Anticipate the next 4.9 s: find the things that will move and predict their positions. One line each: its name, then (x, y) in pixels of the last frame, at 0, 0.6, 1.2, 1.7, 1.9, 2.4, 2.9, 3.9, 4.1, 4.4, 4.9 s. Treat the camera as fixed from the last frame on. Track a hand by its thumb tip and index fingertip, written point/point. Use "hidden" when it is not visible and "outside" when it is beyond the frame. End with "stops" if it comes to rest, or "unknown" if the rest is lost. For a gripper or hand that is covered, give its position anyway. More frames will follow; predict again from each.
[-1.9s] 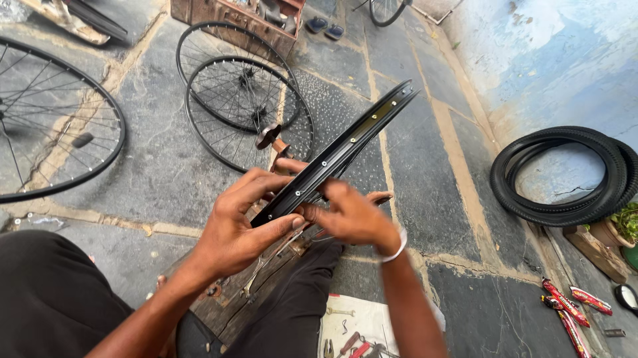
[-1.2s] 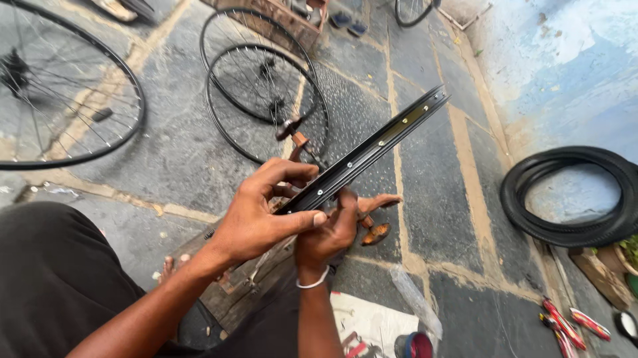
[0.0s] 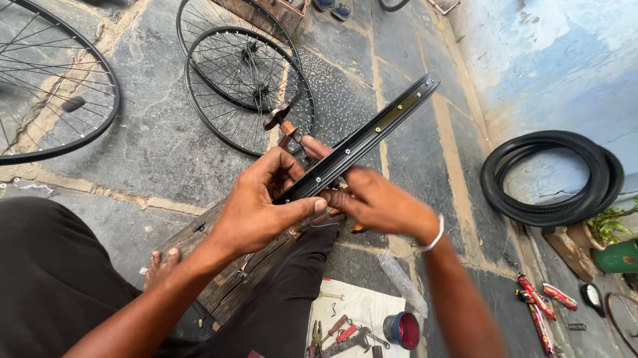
black spoked bicycle wheel: (351, 147) (357, 155) (356, 150) (356, 154) (358, 148) (358, 151) (341, 163) (353, 152) stops
left hand: (321, 204)/(300, 185) (324, 216)/(316, 176) (325, 213)/(315, 173) (320, 213)/(318, 183) (324, 209)/(318, 175) (322, 215)/(317, 163) (282, 159)/(290, 181) (320, 210)/(314, 174) (322, 214)/(315, 185) (321, 212)/(317, 171) (319, 210)/(319, 178)
right hand: (325, 197)/(315, 149) (318, 198)/(339, 185) (335, 189)/(322, 181) (326, 202)/(312, 186) (326, 188)/(321, 173) (334, 199)/(334, 181) (308, 207)/(310, 192) (322, 195)/(327, 178) (333, 203)/(323, 167) (315, 182)/(331, 175) (324, 201)/(327, 169)

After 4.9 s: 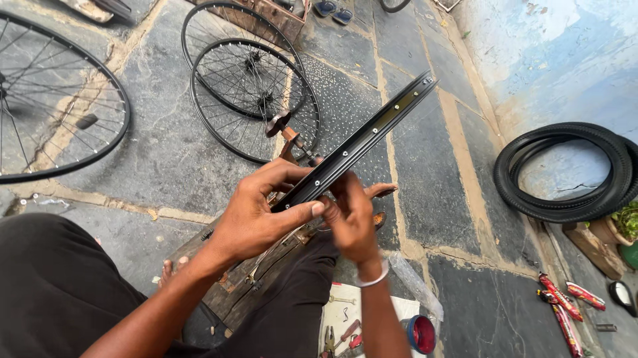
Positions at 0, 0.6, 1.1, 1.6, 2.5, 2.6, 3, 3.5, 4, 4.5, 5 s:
black spoked bicycle wheel: (349, 149) (353, 150) (353, 152) (360, 152) (314, 157) (304, 159) (290, 164) (297, 164) (308, 161) (324, 167) (324, 168)
round silver spoke wrench: hidden hidden hidden hidden (291, 275) (279, 273) (270, 274) (253, 253) (253, 250) (252, 254) (229, 269)
left hand: (318, 209)/(318, 178) (319, 211)/(319, 171) (322, 210)/(315, 183) (325, 213)/(327, 177) (194, 202)/(205, 214) (186, 182)/(194, 192) (191, 209)/(197, 218) (178, 211)/(186, 220) (222, 223)/(217, 223) (240, 232)/(224, 236) (240, 230)/(227, 232)
right hand: (323, 201)/(326, 169) (317, 205)/(328, 192) (318, 194)/(322, 177) (313, 217)/(331, 194) (289, 268)/(288, 271) (276, 283)/(277, 284) (266, 276)/(267, 280) (248, 261)/(253, 252) (247, 257)/(252, 250) (248, 257)/(254, 250) (216, 271)/(232, 272)

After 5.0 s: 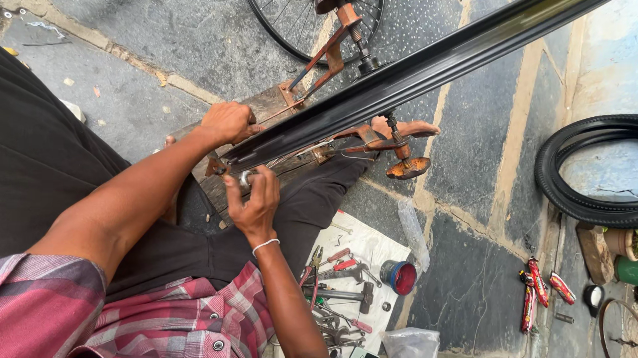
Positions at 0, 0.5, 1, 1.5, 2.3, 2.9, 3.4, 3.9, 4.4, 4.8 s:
black spoked bicycle wheel: (384, 87) (379, 93) (378, 74) (377, 79) (381, 73) (408, 113) (469, 104) (472, 102) (473, 90) (471, 98)
round silver spoke wrench: (246, 179) (237, 181) (233, 213) (252, 188) (234, 193) (345, 173) hidden hidden hidden hidden
left hand: (264, 131)/(250, 128) (264, 132)/(249, 128) (251, 123)/(246, 121) (251, 123)/(246, 120) (254, 121)/(251, 117) outside (373, 193)/(396, 108) (367, 182)/(394, 106) (379, 171)/(380, 120) (373, 174)/(395, 107)
right hand: (232, 178)/(249, 183) (232, 168)/(242, 174) (212, 189)/(236, 214) (231, 161)/(253, 191) (219, 177)/(235, 193) (332, 189)/(359, 171) (391, 162)/(405, 97) (365, 152)/(403, 135) (396, 141)/(404, 124) (358, 166)/(393, 145)

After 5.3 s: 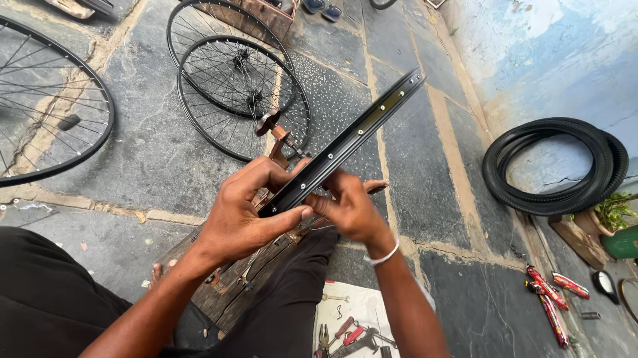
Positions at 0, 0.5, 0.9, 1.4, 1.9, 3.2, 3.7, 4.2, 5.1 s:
left hand: (304, 213)/(296, 185) (301, 222)/(306, 173) (302, 224)/(298, 162) (306, 216)/(290, 182) (308, 218)/(291, 195) (309, 218)/(299, 184) (306, 218)/(299, 182) (308, 220)/(294, 194) (307, 212)/(297, 184)
right hand: (306, 199)/(295, 178) (302, 215)/(317, 191) (303, 221)/(309, 205) (310, 214)/(301, 173) (299, 206)/(301, 176) (292, 202)/(315, 194) (310, 209)/(308, 190) (307, 210)/(297, 169) (292, 217)/(306, 199)

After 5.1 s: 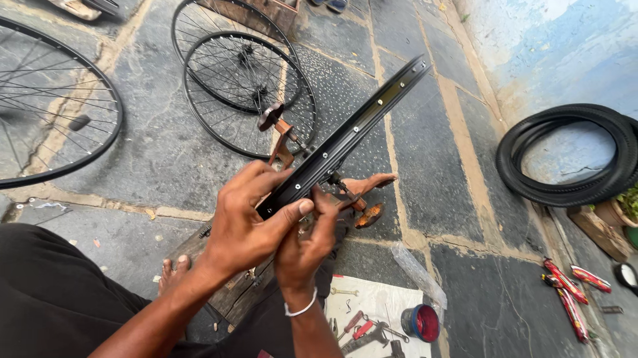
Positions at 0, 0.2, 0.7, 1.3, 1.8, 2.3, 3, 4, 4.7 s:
black spoked bicycle wheel: (339, 142) (349, 139) (321, 159) (302, 150) (323, 163) (328, 168) (328, 167) (319, 172) (298, 157)
round silver spoke wrench: hidden hidden (317, 220) (273, 260) (275, 264) (275, 264) (272, 265) (232, 271) (224, 264)
left hand: (308, 207)/(298, 177) (314, 204)/(305, 170) (327, 184)/(317, 140) (235, 158)/(230, 165) (245, 229)/(219, 240) (246, 230)/(219, 241) (246, 232)/(220, 243) (244, 231)/(219, 241) (241, 229)/(224, 235)
right hand: (294, 211)/(309, 192) (307, 198)/(319, 183) (314, 224)/(315, 221) (272, 263)/(273, 263) (274, 267)/(273, 267) (274, 266)/(273, 265) (270, 267)/(269, 268) (222, 261)/(228, 254) (203, 247)/(226, 267)

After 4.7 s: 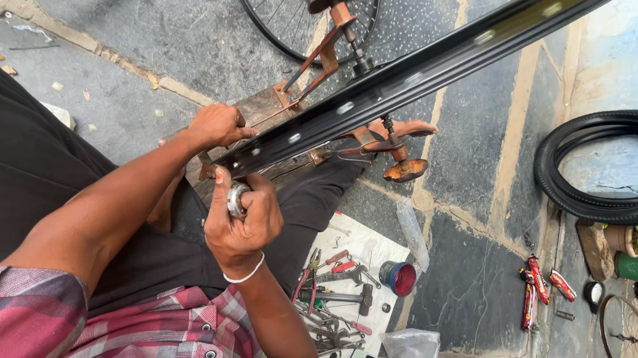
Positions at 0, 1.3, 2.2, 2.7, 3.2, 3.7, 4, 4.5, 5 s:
black spoked bicycle wheel: (379, 94) (388, 107) (463, 134) (455, 131) (426, 113) (419, 137) (439, 128) (440, 139) (422, 135)
round silver spoke wrench: (237, 200) (309, 187) hidden hidden hidden hidden hidden hidden hidden
left hand: (257, 136)/(236, 135) (286, 98)/(266, 109) (369, 206)/(378, 153) (361, 201)/(373, 154) (369, 180)/(391, 116) (382, 181)/(400, 123) (379, 185)/(392, 132) (389, 186)/(401, 130) (362, 205)/(385, 149)
right hand: (216, 170)/(239, 205) (300, 188)/(303, 185) (372, 167)/(399, 134) (372, 188)/(378, 197) (384, 171)/(388, 169) (281, 179)/(288, 173) (259, 161)/(267, 146) (268, 147)/(281, 138) (274, 187)/(283, 177)

